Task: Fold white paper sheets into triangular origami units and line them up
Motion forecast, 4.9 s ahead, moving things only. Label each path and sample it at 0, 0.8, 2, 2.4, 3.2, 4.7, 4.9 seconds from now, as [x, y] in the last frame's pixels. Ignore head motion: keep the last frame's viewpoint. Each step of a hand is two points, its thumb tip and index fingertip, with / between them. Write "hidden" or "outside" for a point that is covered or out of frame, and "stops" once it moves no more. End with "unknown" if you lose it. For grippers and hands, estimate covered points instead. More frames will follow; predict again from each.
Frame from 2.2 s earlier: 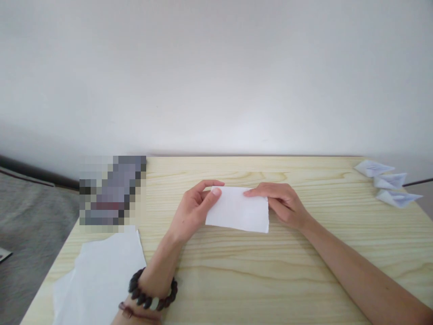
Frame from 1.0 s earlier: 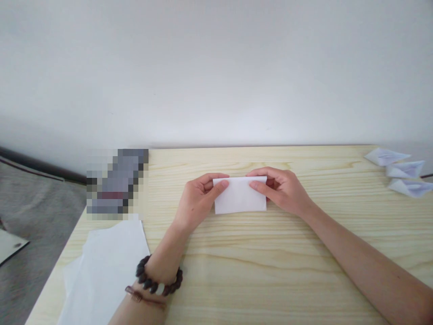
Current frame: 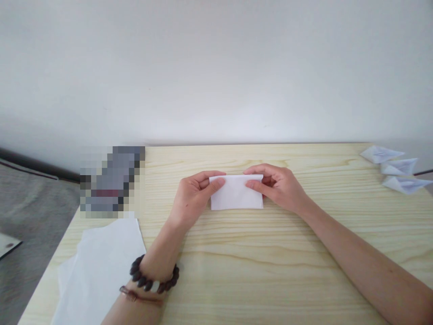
folded white paper: [236, 192] [239, 202] [232, 199] [225, 189] [251, 203] [231, 198] [229, 198]
left hand: [228, 180]/[226, 176] [234, 185]/[233, 185] [224, 177]/[222, 177] [213, 172]/[213, 173] [224, 186]/[226, 186] [224, 183]/[227, 178] [223, 182]/[226, 178]
right hand: [247, 185]/[243, 178] [247, 189]/[242, 186] [254, 189]/[258, 193] [259, 180]/[262, 185] [251, 186]/[251, 191] [247, 193]/[232, 187] [246, 197]/[231, 189]

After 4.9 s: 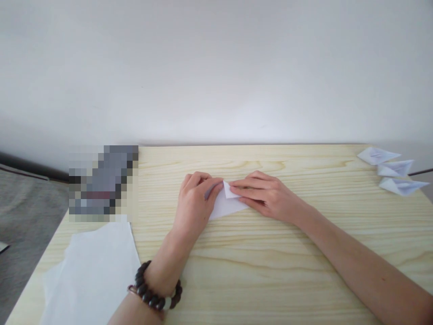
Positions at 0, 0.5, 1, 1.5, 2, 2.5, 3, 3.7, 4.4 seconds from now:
folded white paper: [226, 200] [225, 201] [225, 202] [225, 201] [229, 202] [232, 201] [231, 209] [232, 210] [235, 227]
left hand: [220, 184]/[223, 180] [217, 183]/[223, 180] [219, 183]/[224, 180] [220, 184]/[224, 179] [220, 189]/[226, 183] [227, 188]/[226, 185] [227, 188]/[224, 188] [227, 187]/[224, 196] [237, 202]/[236, 211]
right hand: [243, 199]/[228, 191] [247, 196]/[227, 192] [247, 197]/[228, 191] [246, 196]/[229, 189] [244, 198]/[228, 190] [260, 209]/[242, 201] [236, 187]/[231, 180] [247, 194]/[251, 204] [245, 201]/[250, 208]

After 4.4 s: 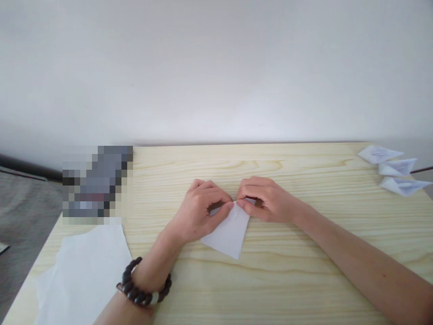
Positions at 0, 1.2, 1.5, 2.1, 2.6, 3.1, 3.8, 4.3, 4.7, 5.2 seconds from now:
folded white paper: [229, 230] [234, 211] [231, 211] [230, 204] [223, 195] [229, 181] [230, 175] [230, 178] [230, 178] [232, 175]
left hand: [231, 204]/[230, 213] [225, 195]/[217, 213] [228, 194]/[226, 203] [220, 188]/[225, 186] [208, 184]/[218, 184] [217, 188]/[226, 181] [227, 191]/[230, 184] [228, 196]/[229, 190] [228, 194]/[230, 191] [224, 190]/[227, 179]
right hand: [240, 203]/[244, 210] [243, 183]/[243, 188] [243, 184]/[243, 191] [244, 181]/[241, 176] [234, 218]/[235, 202] [240, 197]/[240, 190] [240, 191]/[239, 186] [240, 183]/[248, 185] [244, 181]/[245, 183] [243, 191]/[243, 193]

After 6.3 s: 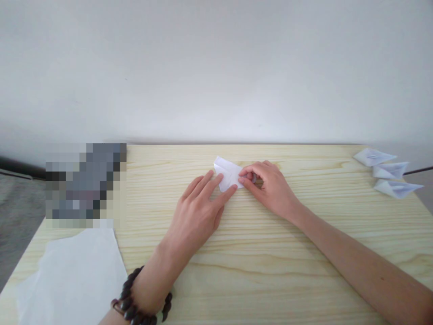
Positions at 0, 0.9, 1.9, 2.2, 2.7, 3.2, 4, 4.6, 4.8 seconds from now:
folded white paper: [229, 173] [228, 174] [233, 175] [232, 174] [234, 175] [234, 177] [237, 178] [232, 186] [231, 186]
left hand: [220, 200]/[236, 188] [222, 200]/[234, 189] [225, 200]/[235, 188] [223, 202]/[232, 193] [227, 205]/[235, 193] [225, 207]/[239, 195] [226, 206]/[237, 197] [227, 199]/[227, 179] [231, 199]/[227, 175]
right hand: [241, 179]/[241, 178] [241, 178]/[242, 178] [248, 183]/[243, 174] [246, 183]/[242, 176] [240, 187]/[241, 177] [240, 189]/[242, 176] [256, 180]/[243, 169] [234, 195]/[232, 175] [234, 197]/[231, 177]

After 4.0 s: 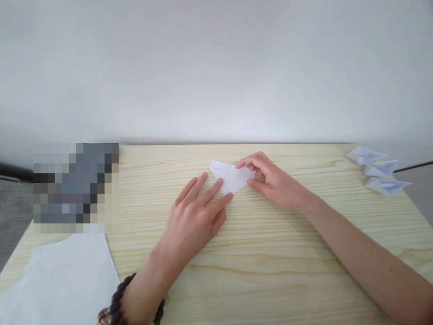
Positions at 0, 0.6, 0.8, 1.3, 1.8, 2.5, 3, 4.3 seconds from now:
folded white paper: [232, 178] [227, 187] [226, 187] [227, 187] [227, 188] [227, 189] [227, 188] [242, 201]
left hand: [221, 207]/[232, 197] [222, 199]/[222, 180] [226, 199]/[223, 175] [218, 193]/[219, 177] [218, 192]/[222, 181] [220, 203]/[224, 192] [215, 202]/[216, 187] [239, 207]/[230, 187]
right hand: [251, 180]/[238, 169] [229, 195]/[227, 175] [229, 198]/[227, 177] [232, 195]/[227, 174] [234, 192]/[230, 180] [241, 200]/[234, 189] [248, 195]/[241, 190] [248, 202]/[250, 186]

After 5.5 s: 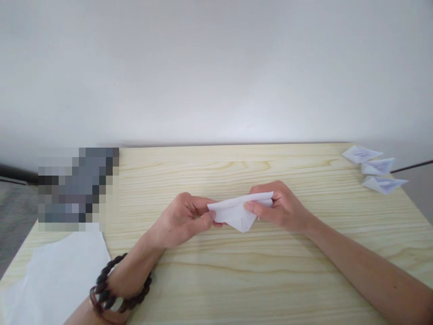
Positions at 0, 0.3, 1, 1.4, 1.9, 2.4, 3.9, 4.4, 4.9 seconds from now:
folded white paper: [239, 210] [237, 207] [231, 210] [230, 205] [236, 199] [238, 197] [224, 184] stops
left hand: [220, 219]/[227, 224] [226, 216]/[232, 220] [225, 206]/[226, 214] [224, 204]/[225, 218] [222, 204]/[229, 211] [223, 199]/[221, 208] [207, 195]/[217, 187] [213, 198]/[214, 184] [213, 194]/[218, 191]
right hand: [246, 207]/[259, 218] [243, 206]/[257, 215] [248, 208]/[246, 217] [256, 207]/[244, 210] [251, 195]/[252, 205] [248, 197]/[249, 201] [247, 190]/[237, 189] [246, 189]/[243, 191] [245, 187]/[245, 187]

